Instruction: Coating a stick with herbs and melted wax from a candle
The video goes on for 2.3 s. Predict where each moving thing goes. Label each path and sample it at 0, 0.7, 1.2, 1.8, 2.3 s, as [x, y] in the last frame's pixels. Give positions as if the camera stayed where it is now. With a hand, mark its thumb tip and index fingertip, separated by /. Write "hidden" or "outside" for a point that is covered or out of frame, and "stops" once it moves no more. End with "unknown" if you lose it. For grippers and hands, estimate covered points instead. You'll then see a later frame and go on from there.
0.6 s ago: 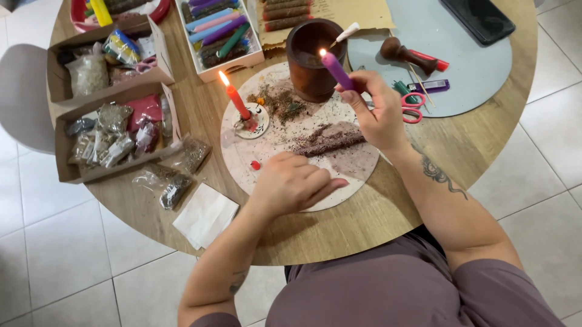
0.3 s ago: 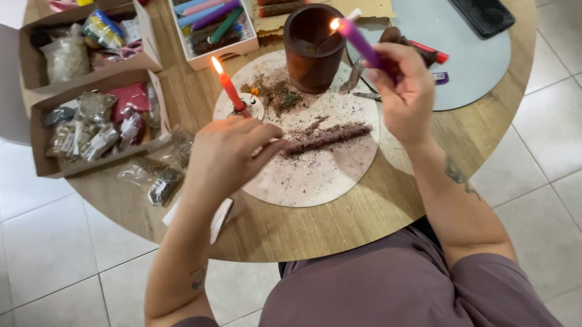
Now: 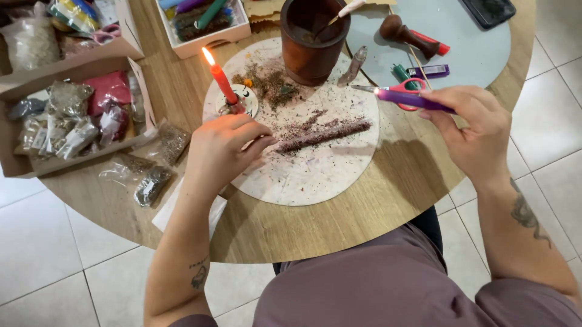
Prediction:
lit purple candle: [414, 100] [401, 109] [404, 107] [406, 103] [408, 104]
left hand: [272, 135]/[264, 138] [277, 153]/[271, 139] [279, 149]/[272, 138] stops
right hand: [422, 105]/[426, 92] [420, 101]/[414, 101] [429, 93]/[416, 96] [437, 88]/[418, 94] [443, 88]/[421, 95]

